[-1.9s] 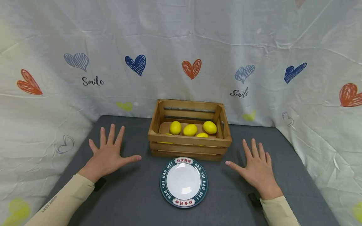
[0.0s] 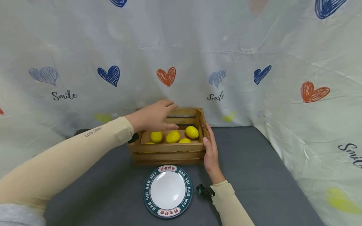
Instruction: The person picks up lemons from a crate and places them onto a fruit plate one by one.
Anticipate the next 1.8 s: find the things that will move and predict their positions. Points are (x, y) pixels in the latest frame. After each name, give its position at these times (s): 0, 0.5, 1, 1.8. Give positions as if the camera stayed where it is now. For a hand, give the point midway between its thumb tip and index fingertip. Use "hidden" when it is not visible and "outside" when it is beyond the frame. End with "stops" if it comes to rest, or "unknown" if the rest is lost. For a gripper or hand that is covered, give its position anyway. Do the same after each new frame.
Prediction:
left hand: (177, 116) (192, 128) (195, 131) (193, 134)

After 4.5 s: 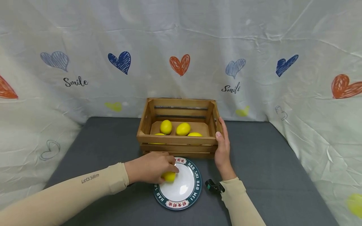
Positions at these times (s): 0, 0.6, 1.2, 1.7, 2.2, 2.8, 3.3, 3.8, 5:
yellow lemon: (195, 135) (195, 135) (195, 135) (195, 135) (195, 135) (196, 134) (197, 134) (188, 125) (189, 165)
left hand: (170, 178) (173, 176) (195, 142) (199, 130) (200, 135) (202, 139) (198, 134) (189, 128) (190, 169)

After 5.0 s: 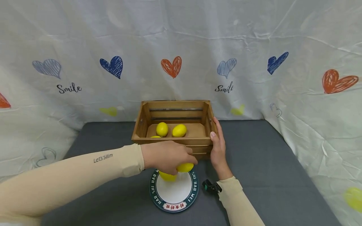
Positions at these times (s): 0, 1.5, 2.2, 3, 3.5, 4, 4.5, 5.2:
yellow lemon: (179, 131) (179, 131) (179, 131) (179, 131) (187, 131) (186, 129) (182, 127) (163, 129)
left hand: (185, 170) (186, 173) (190, 150) (184, 128) (184, 133) (183, 132) (182, 129) (168, 132)

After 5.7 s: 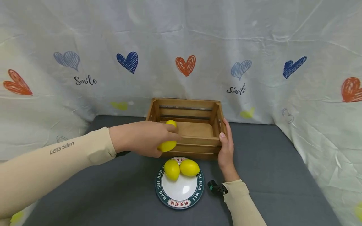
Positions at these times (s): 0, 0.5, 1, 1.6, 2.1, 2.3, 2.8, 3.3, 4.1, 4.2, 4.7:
yellow lemon: (167, 144) (164, 174) (165, 191) (166, 194) (169, 185) (166, 183) stops
yellow lemon: (171, 124) (171, 124) (171, 124) (171, 124) (171, 124) (171, 124) (171, 124) (172, 128) (169, 128) (170, 127) (178, 119)
left hand: (169, 150) (165, 176) (165, 195) (166, 197) (177, 182) (187, 153) (182, 119) (177, 123) (176, 130) (178, 127) (178, 123)

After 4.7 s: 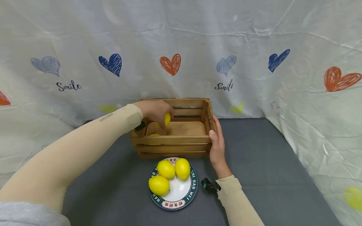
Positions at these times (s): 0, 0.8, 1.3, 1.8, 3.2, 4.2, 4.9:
yellow lemon: (167, 119) (160, 134) (169, 168) (175, 190) (175, 200) (173, 197) (173, 197)
left hand: (167, 124) (163, 140) (171, 172) (174, 197) (175, 205) (171, 121) (158, 134)

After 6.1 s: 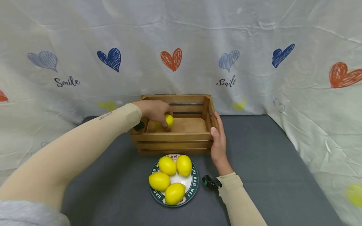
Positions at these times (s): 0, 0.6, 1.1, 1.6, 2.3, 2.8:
yellow lemon: (169, 121) (168, 119) (184, 147) (192, 174) (194, 180) (193, 183)
left hand: (168, 123) (172, 123) (188, 150) (192, 178) (193, 183) (193, 184)

